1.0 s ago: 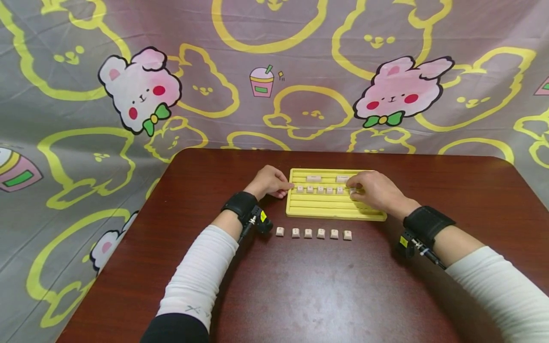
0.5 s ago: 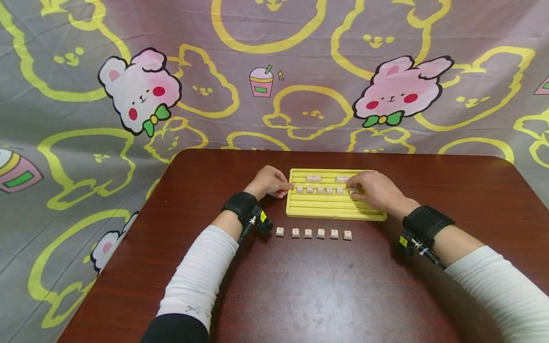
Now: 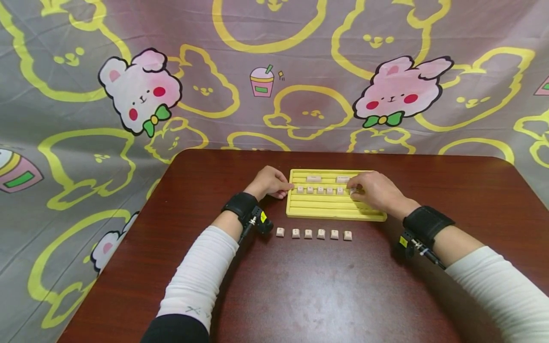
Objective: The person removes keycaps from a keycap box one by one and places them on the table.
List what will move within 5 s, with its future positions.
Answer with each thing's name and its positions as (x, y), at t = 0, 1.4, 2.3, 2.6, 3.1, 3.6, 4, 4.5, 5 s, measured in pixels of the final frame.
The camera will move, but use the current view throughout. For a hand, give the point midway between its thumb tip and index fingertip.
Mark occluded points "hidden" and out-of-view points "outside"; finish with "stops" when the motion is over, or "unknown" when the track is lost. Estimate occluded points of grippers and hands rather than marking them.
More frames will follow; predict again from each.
small pale pink keycap: (352, 191) (353, 189) (355, 192) (356, 197) (360, 205) (361, 213) (364, 220) (367, 226) (365, 230)
right hand: (334, 193) (336, 190) (340, 193) (340, 197) (344, 205) (345, 213) (347, 221) (348, 226) (347, 230)

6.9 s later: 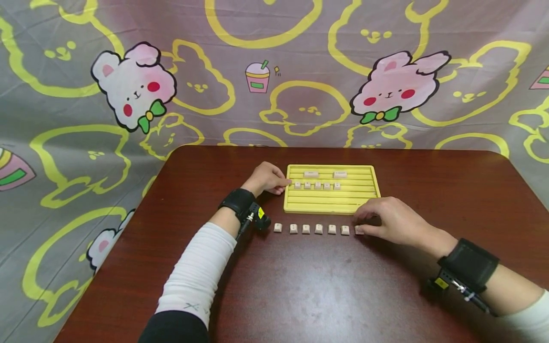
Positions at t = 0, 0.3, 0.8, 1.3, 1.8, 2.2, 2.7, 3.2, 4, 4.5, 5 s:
small pale pink keycap: (337, 186) (337, 186) (337, 186) (337, 186) (337, 186) (336, 187) (336, 187) (338, 186) (340, 188) (341, 191) (345, 195)
right hand: (341, 224) (341, 212) (333, 195) (326, 188) (321, 187) (319, 187) (319, 188) (321, 188) (322, 189) (324, 192) (330, 195)

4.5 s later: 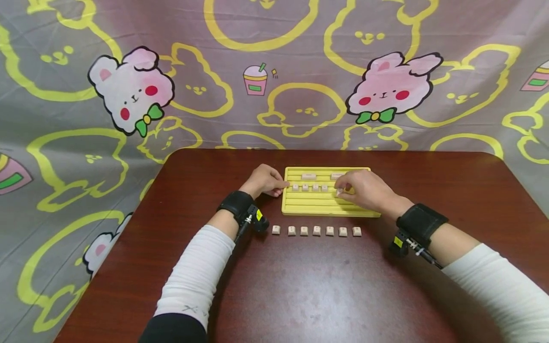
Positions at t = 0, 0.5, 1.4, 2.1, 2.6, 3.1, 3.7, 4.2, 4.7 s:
small pale pink keycap: (339, 191) (343, 195) (355, 204) (360, 214) (368, 220) (370, 227) (370, 231) stops
right hand: (322, 193) (328, 196) (338, 204) (343, 214) (351, 220) (352, 228) (352, 231) stops

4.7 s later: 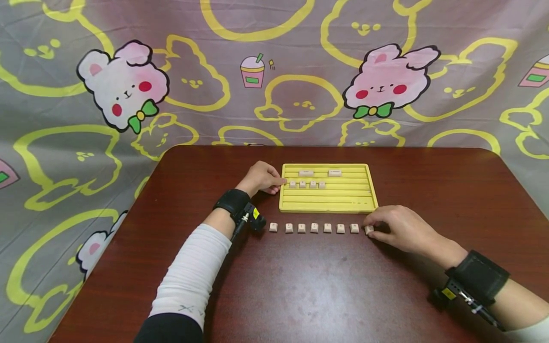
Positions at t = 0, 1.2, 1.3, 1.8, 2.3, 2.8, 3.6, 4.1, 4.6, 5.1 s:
right hand: (350, 229) (349, 228) (350, 226) (339, 206) (322, 196) (312, 189) (305, 186) stops

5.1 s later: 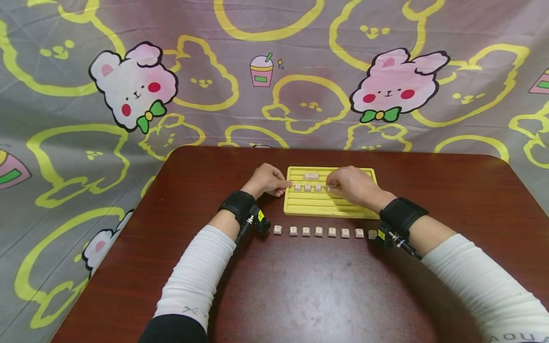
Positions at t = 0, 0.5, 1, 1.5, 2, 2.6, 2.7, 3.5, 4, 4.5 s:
small pale pink keycap: (330, 189) (334, 191) (341, 198) (351, 204) (358, 212) (370, 220) (371, 220) (379, 231) (384, 233) (386, 234)
right hand: (313, 190) (318, 192) (326, 199) (335, 205) (343, 212) (354, 220) (354, 221) (362, 230) (365, 233) (367, 233)

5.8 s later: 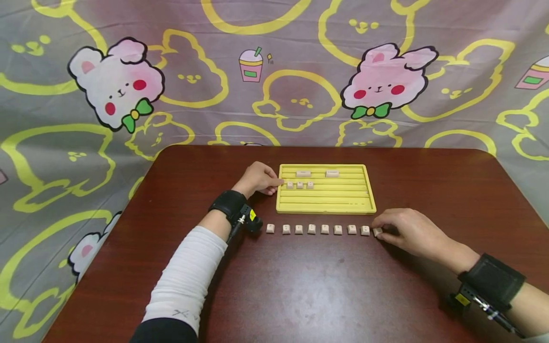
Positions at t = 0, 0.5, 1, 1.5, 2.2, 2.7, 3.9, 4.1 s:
right hand: (359, 230) (360, 228) (358, 223) (341, 204) (309, 192) (299, 185) (294, 185) (293, 185)

